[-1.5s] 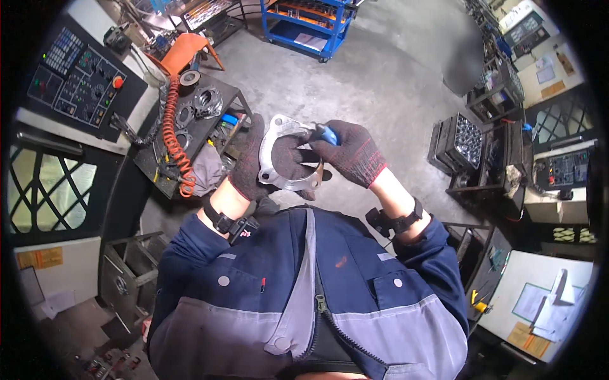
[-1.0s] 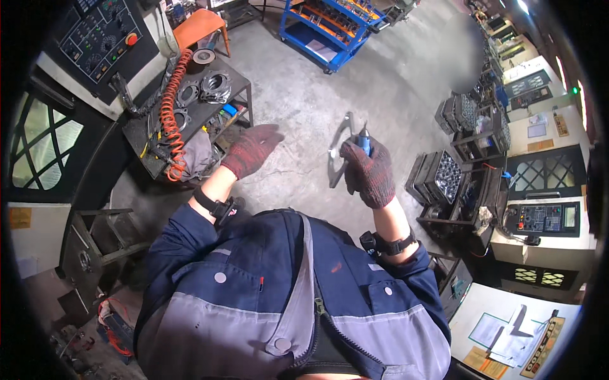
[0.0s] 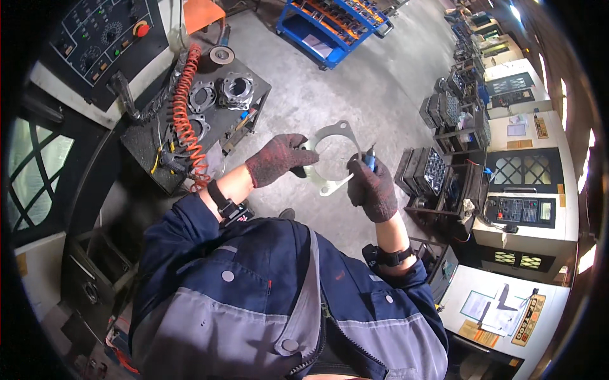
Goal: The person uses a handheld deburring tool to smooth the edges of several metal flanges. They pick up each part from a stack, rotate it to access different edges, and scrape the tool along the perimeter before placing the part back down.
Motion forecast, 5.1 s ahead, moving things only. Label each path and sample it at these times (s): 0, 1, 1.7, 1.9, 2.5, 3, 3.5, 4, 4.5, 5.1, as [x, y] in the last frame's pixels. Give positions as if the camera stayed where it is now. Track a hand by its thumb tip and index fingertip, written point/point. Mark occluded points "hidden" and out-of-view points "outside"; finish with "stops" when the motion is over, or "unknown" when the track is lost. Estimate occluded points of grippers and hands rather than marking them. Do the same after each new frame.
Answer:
three-lug metal ring flange: [332, 158] [315, 145] [302, 129] [297, 130] [303, 137] [307, 128] [304, 164] [325, 146] [311, 134] [309, 142]
blue-handled deburring tool: [369, 161] [347, 144] [322, 134] [327, 133] [340, 141] [344, 141] [354, 137] [381, 145] [338, 140] [338, 142]
left hand: [318, 154]/[314, 157] [305, 136]/[304, 150] [286, 135]/[288, 139] [277, 137]/[279, 143] [283, 146]/[285, 152] [283, 112]/[279, 135] [286, 100]/[285, 143] [292, 129]/[315, 143] [287, 124]/[296, 141] [297, 147]/[295, 160]
right hand: [354, 163]/[350, 170] [342, 152]/[351, 149] [319, 145]/[330, 150] [323, 145]/[332, 151] [336, 147]/[339, 156] [337, 147]/[335, 147] [331, 147]/[342, 140] [365, 137]/[353, 140] [332, 152]/[343, 152] [335, 154]/[344, 157]

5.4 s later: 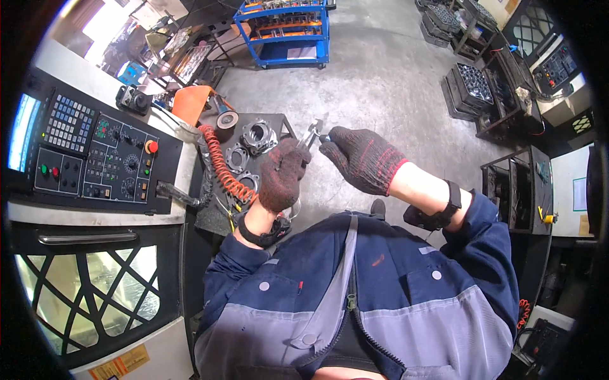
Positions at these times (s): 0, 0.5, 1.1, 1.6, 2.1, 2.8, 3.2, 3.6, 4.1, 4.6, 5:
three-lug metal ring flange: [307, 141] [306, 138] [307, 138] [311, 142] [329, 156] [330, 160] [320, 128] [309, 139] [315, 142] stops
blue-handled deburring tool: [324, 139] [322, 137] [324, 139] [330, 141] [355, 107] [355, 118] [361, 114] [331, 124] [339, 126] [335, 142] [336, 141]
left hand: [296, 150]/[306, 160] [297, 152]/[307, 159] [300, 153]/[303, 153] [304, 151]/[309, 157] [281, 127]/[301, 150] [276, 123]/[316, 150] [288, 136]/[312, 141] [297, 146]/[310, 158] [312, 153]/[317, 160] stops
right hand: [325, 147]/[338, 146] [320, 145]/[331, 149] [321, 144]/[334, 146] [327, 147]/[338, 151] [338, 130]/[347, 109] [338, 128]/[344, 126] [348, 116]/[352, 118] [338, 136]/[340, 125] [340, 138]/[355, 134] [336, 153]/[350, 150] [334, 148]/[344, 150]

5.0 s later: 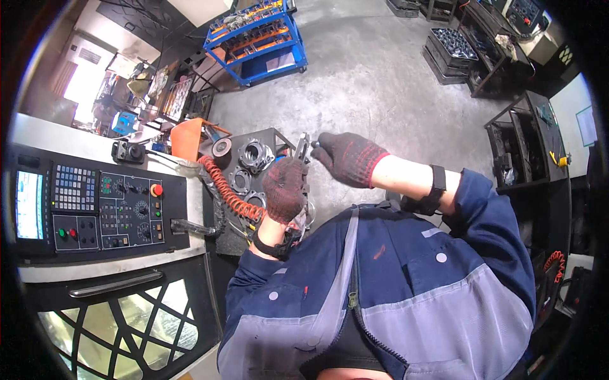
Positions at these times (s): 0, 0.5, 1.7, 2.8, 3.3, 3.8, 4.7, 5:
three-lug metal ring flange: [300, 152] [313, 149] [397, 123] [413, 113] [417, 123] [406, 117] [341, 150] [314, 172]
blue-handled deburring tool: [316, 144] [335, 136] [420, 76] [440, 77] [441, 84] [439, 87] [447, 115] [445, 132]
left hand: [295, 166]/[303, 171] [312, 165]/[318, 171] [390, 106]/[390, 108] [438, 89]/[404, 91] [458, 121]/[415, 97] [383, 81]/[405, 88] [322, 166]/[332, 154] [286, 174]/[298, 168]
right hand: [315, 152]/[327, 151] [334, 144]/[343, 144] [412, 81]/[408, 87] [438, 86]/[427, 93] [439, 94]/[429, 101] [437, 97]/[430, 104] [441, 120]/[442, 126] [441, 141]/[443, 145]

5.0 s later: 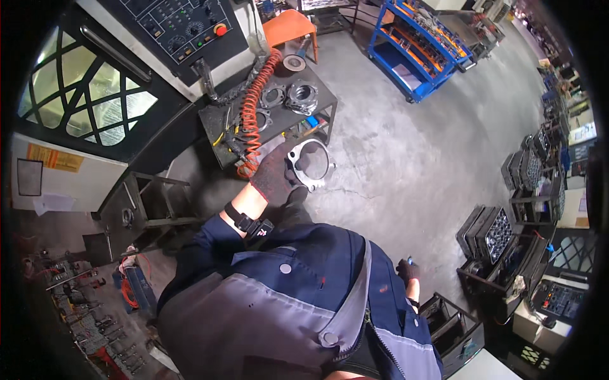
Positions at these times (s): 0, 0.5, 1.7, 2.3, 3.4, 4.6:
three-lug metal ring flange: [311, 162] [275, 120] [304, 95] stops
blue-handled deburring tool: [410, 261] [398, 239] [369, 253] [366, 247] [396, 135] [410, 209]
three-lug metal ring flange: [259, 120] hidden [260, 127] [263, 124] [350, 121] [382, 209]
left hand: [295, 139]/[307, 147] [260, 102]/[268, 107] [256, 127]/[247, 112] [262, 135]/[258, 108] [334, 142]/[357, 86] [389, 181]/[410, 180]
right hand: [399, 261]/[398, 264] [389, 240]/[390, 243] [361, 250]/[363, 254] [357, 244]/[359, 249] [377, 127]/[372, 138] [413, 222]/[418, 210]

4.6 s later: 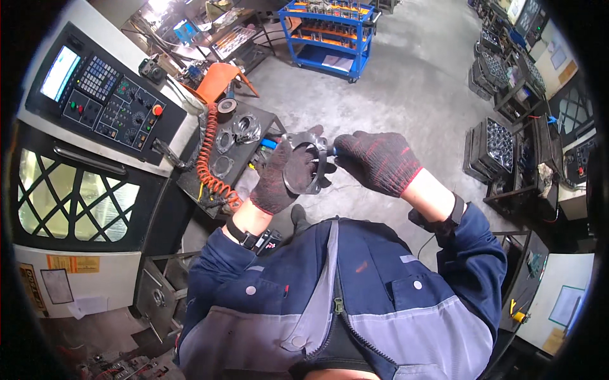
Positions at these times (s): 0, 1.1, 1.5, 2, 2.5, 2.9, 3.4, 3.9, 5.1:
blue-handled deburring tool: [333, 151] [306, 167] [320, 150] [315, 152] [304, 181] [321, 152] [323, 144] [311, 172] [305, 181]
three-lug metal ring flange: [305, 165] [297, 147] [301, 158] [304, 148] [296, 146] [300, 150] [306, 155] [305, 141] [298, 146]
left hand: [279, 137]/[320, 129] [293, 146]/[301, 113] [319, 174]/[303, 120] [317, 172]/[308, 122] [300, 162]/[303, 116] [292, 167]/[305, 121] [308, 174]/[309, 127] [303, 159]/[309, 117] [294, 161]/[300, 115]
right hand: [343, 161]/[344, 148] [315, 190]/[322, 176] [325, 162]/[335, 154] [322, 169]/[331, 158] [311, 191]/[323, 179] [321, 163]/[329, 156] [330, 159]/[335, 147] [318, 182]/[329, 171] [311, 191]/[323, 180]

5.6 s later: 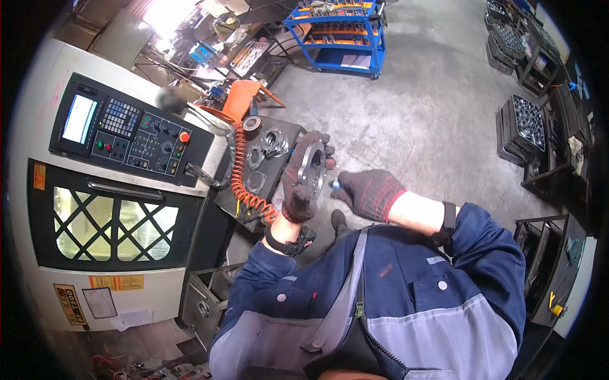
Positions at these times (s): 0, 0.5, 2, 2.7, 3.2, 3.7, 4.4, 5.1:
blue-handled deburring tool: [335, 184] [342, 157] [335, 185] [335, 196] [338, 192] [339, 186] [340, 188] [370, 170]
three-lug metal ring flange: [313, 168] [320, 174] [323, 177] [321, 184] stops
left hand: [304, 184]/[318, 136] [310, 193]/[323, 143] [321, 199]/[325, 147] [331, 200]/[328, 157] [332, 202]/[330, 160] [329, 203]/[329, 159] [332, 198]/[333, 156] [285, 160]/[334, 151]
right hand: [336, 194]/[347, 186] [342, 170]/[356, 163] [337, 197]/[349, 183] [331, 207]/[346, 198] [334, 202]/[348, 195] [336, 197]/[353, 191] [334, 197]/[349, 190] [373, 179]/[375, 170]

